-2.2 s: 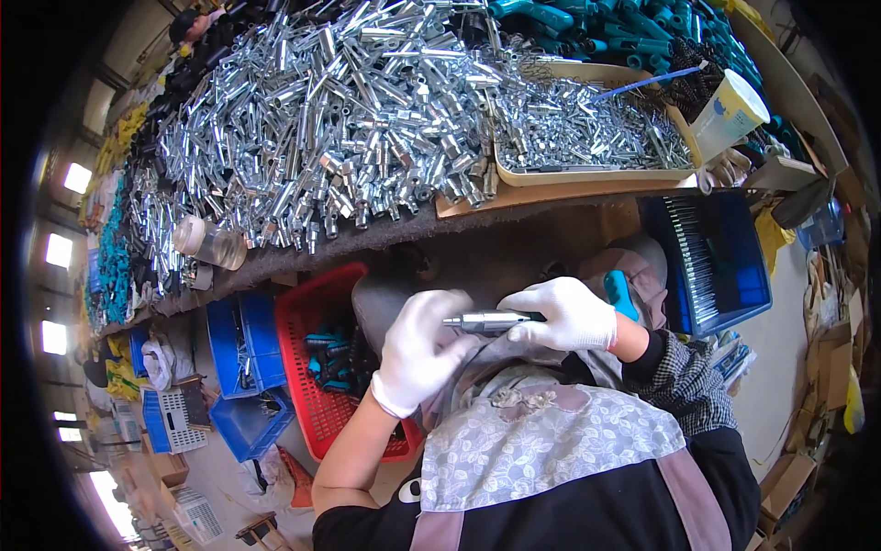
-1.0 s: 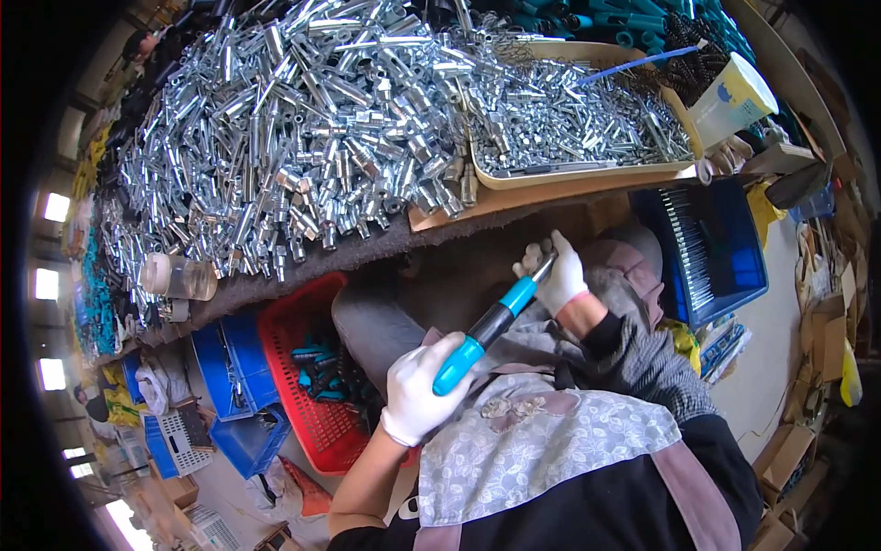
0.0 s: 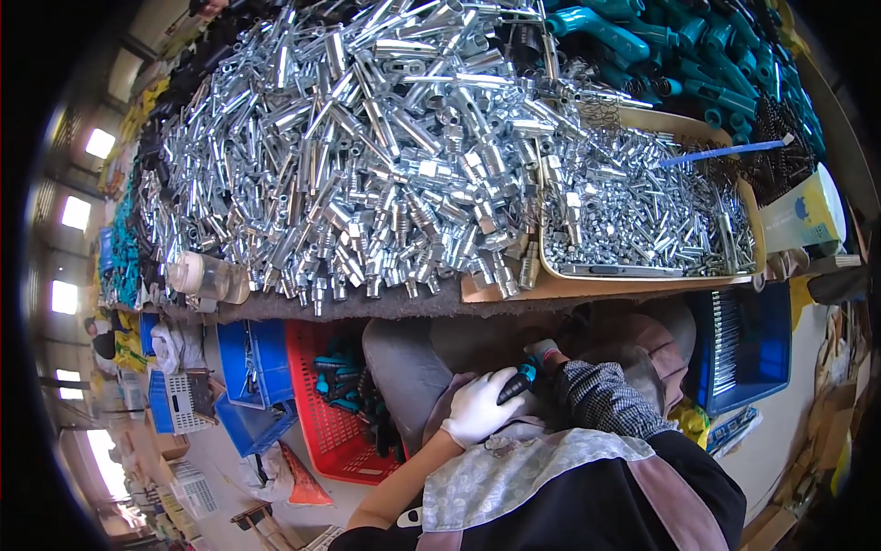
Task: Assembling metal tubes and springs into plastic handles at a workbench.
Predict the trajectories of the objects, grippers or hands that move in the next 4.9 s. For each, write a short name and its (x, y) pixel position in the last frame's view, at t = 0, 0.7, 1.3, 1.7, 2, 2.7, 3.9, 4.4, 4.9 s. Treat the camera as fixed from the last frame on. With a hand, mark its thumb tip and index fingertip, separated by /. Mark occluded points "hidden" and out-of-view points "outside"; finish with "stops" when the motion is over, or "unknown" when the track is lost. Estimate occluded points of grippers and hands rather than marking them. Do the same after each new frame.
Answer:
left hand: (519, 399)/(513, 370) (534, 373)/(524, 356) (539, 373)/(527, 359) (537, 369)/(532, 359) (540, 368)/(534, 356) (540, 368)/(531, 355) (381, 413)/(358, 404) (352, 370)/(359, 363) (412, 113)/(411, 101)
right hand: (518, 352)/(524, 355) (519, 329)/(517, 320) (523, 330)/(517, 323) (520, 327)/(513, 320) (519, 326)/(513, 317) (524, 324)/(521, 316) (563, 363)/(559, 358) (616, 273)/(597, 254) (547, 80)/(537, 81)

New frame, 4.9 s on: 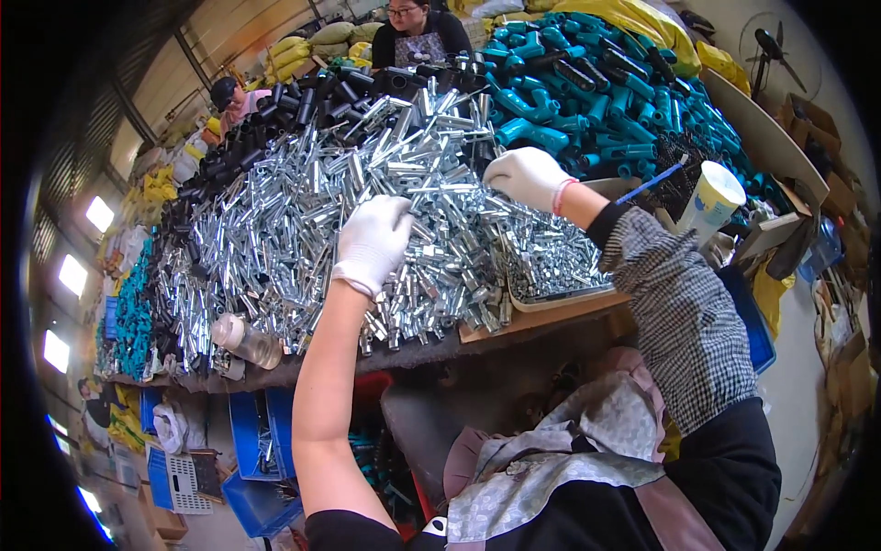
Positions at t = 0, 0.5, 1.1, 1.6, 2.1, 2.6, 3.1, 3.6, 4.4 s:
silver metal tube: hidden hidden (414, 235) (488, 379) (468, 393) (488, 397) (495, 357) (499, 376) (490, 403)
short metal plunger pin: hidden hidden (585, 275) (491, 359) hidden hidden hidden hidden hidden
dark coil spring: hidden hidden hidden hidden hidden hidden (580, 355) (558, 389) (556, 374)
left hand: (408, 216)/(406, 208) (348, 192)/(351, 188) (448, 239)/(431, 216) (500, 398)/(489, 377) (483, 404)/(475, 385) (499, 399)/(485, 382) (531, 364)/(495, 313) (526, 381)/(528, 361) (512, 387)/(500, 373)
right hand: (493, 181)/(488, 183) (465, 184)/(472, 180) (586, 287)/(572, 277) (538, 338)/(535, 312) (530, 232)/(530, 227) (604, 178)/(601, 177) (579, 332)/(583, 345) (568, 372)/(537, 369) (542, 384)/(546, 356)

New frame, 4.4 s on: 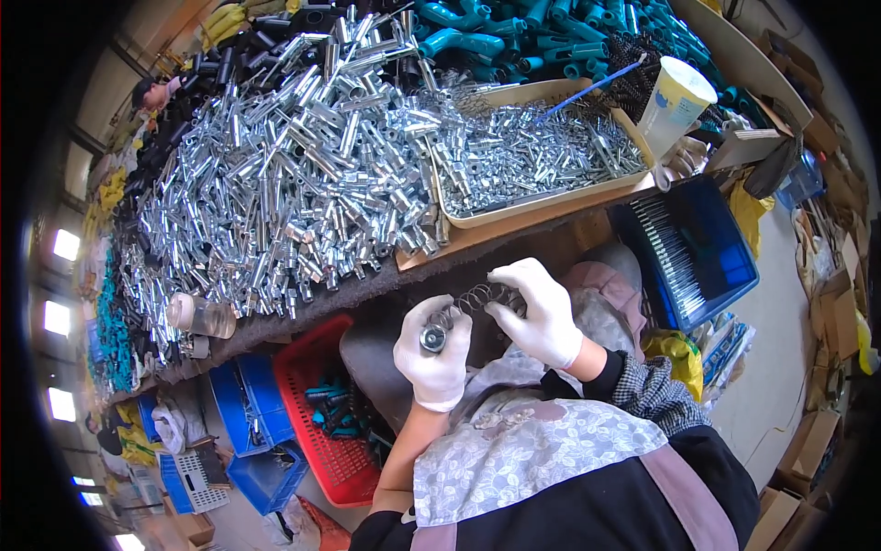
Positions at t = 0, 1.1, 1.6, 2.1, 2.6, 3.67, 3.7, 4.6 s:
silver metal tube: (435, 336) (446, 309) (443, 331) (430, 170) (430, 301) (518, 350) (518, 349) (509, 342)
dark coil spring: (507, 296) (535, 281) (544, 278) (500, 275) (483, 323) hidden hidden (530, 323)
dark coil spring: (472, 299) (499, 290) (473, 265) hidden hidden hidden hidden hidden
left hand: (457, 315)/(442, 300) (476, 304)/(477, 299) (416, 279)/(443, 287) (441, 168)/(425, 154) (372, 265)/(370, 240) (517, 359)/(513, 341) (515, 358)/(512, 340) (507, 357)/(503, 336)
right hand: (493, 308)/(492, 276) (521, 292)/(516, 266) (536, 291)/(524, 268) (505, 285)/(493, 263) (472, 343)/(459, 309) (655, 275)/(653, 272) (673, 270)/(672, 270) (674, 245)/(674, 241)

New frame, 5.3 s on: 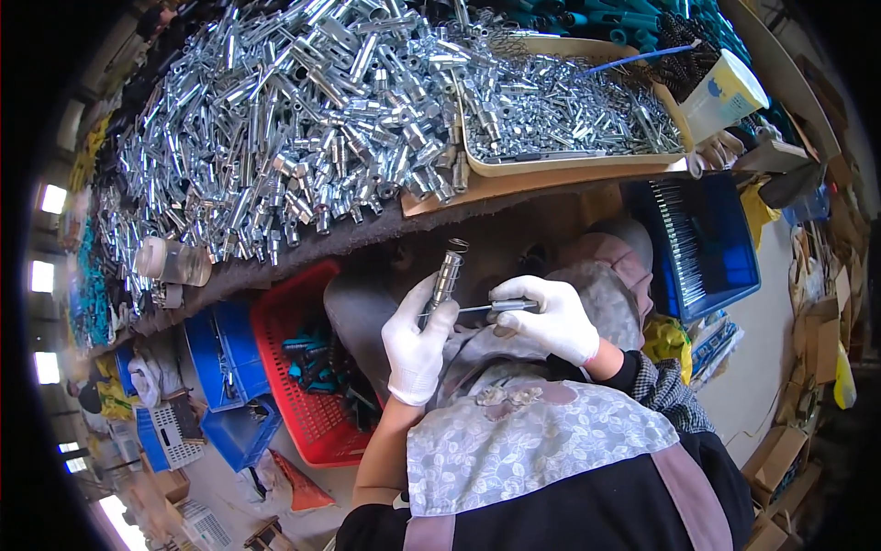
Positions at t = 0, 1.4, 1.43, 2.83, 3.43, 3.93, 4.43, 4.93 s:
silver metal tube: (445, 282) (477, 333) (477, 333) (493, 323) (487, 316) (497, 317) (484, 316) (474, 308)
dark coil spring: (457, 248) (519, 308) (519, 307) hidden hidden hidden hidden hidden
thin metal valve rod: (498, 306) (547, 292) (546, 290) (525, 301) (515, 293) (520, 306) hidden hidden
left hand: (448, 303)/(439, 277) (483, 344)/(476, 313) (484, 344)/(477, 313) (503, 334)/(496, 311) (490, 327)/(484, 307) (485, 335)/(489, 314) (482, 327)/(478, 310) (478, 317)/(471, 300)
right hand: (500, 323)/(493, 298) (546, 301)/(543, 295) (546, 301)/(543, 294) (535, 286)/(496, 279) (540, 301)/(520, 286) (547, 296)/(518, 308) (619, 114)/(596, 117) (615, 20)/(617, 21)

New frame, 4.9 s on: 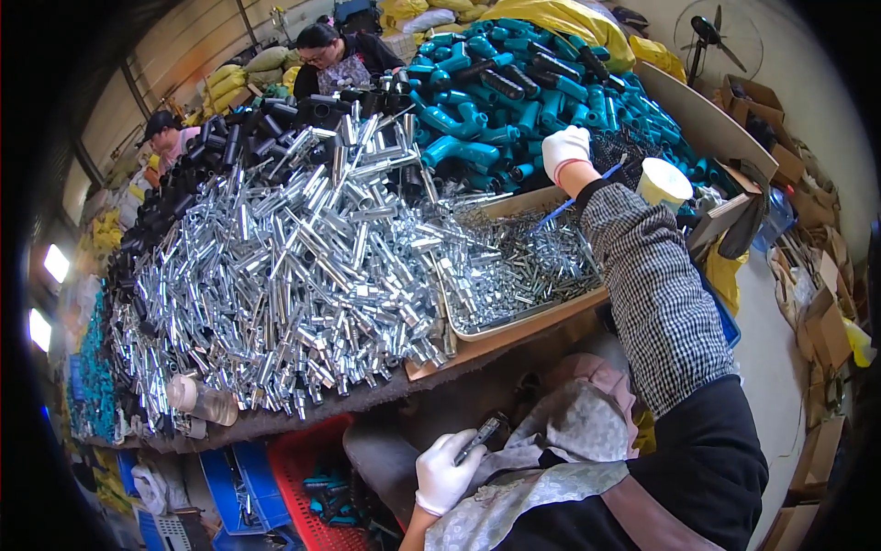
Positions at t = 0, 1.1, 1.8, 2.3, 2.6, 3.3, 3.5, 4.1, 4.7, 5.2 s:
silver metal tube: (476, 441) (478, 451) (480, 481) (480, 481) hidden hidden hidden hidden hidden hidden
teal plastic handle: hidden (533, 393) (518, 456) (515, 459) (515, 466) (521, 442) (521, 441) (493, 454) (499, 453) (507, 455)
left hand: (481, 447)/(473, 435) (487, 458)/(476, 441) (503, 488)/(491, 456) (507, 485)/(497, 457) (512, 488)/(503, 458) (519, 461)/(513, 431) (519, 461)/(510, 432) (502, 461)/(491, 440) (507, 464)/(495, 440) (507, 472)/(500, 445)
right hand: (555, 155)/(558, 154) (541, 396)/(528, 383) (526, 462)/(520, 446) (524, 462)/(513, 437) (525, 463)/(512, 439) (533, 273)/(528, 272) (537, 259)/(535, 261) (511, 442)/(509, 439) (519, 444)/(519, 430) (515, 462)/(514, 444)

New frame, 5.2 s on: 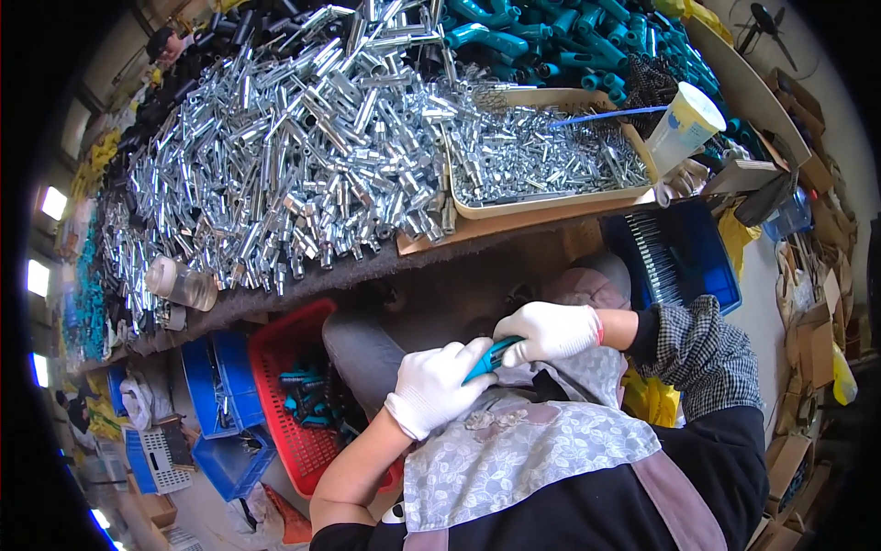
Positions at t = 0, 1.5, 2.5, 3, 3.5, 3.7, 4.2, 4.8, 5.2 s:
teal plastic handle: (493, 357) (495, 334) (489, 346) (493, 348) (508, 339) (509, 333) (474, 297) (466, 292) (465, 294)
left hand: (491, 377)/(488, 344) (478, 357)/(476, 299) (485, 367)/(479, 303) (483, 369)/(479, 313) (489, 367)/(489, 332) (496, 359)/(491, 324) (470, 324)/(464, 295) (459, 320)/(463, 290) (461, 320)/(465, 291)
right hand: (501, 367)/(502, 348) (491, 309)/(491, 301) (507, 360)/(488, 328) (501, 369)/(498, 336) (509, 264)/(502, 257) (506, 178)/(516, 173) (519, 160)/(519, 155) (471, 304)/(470, 295) (460, 305)/(451, 274)

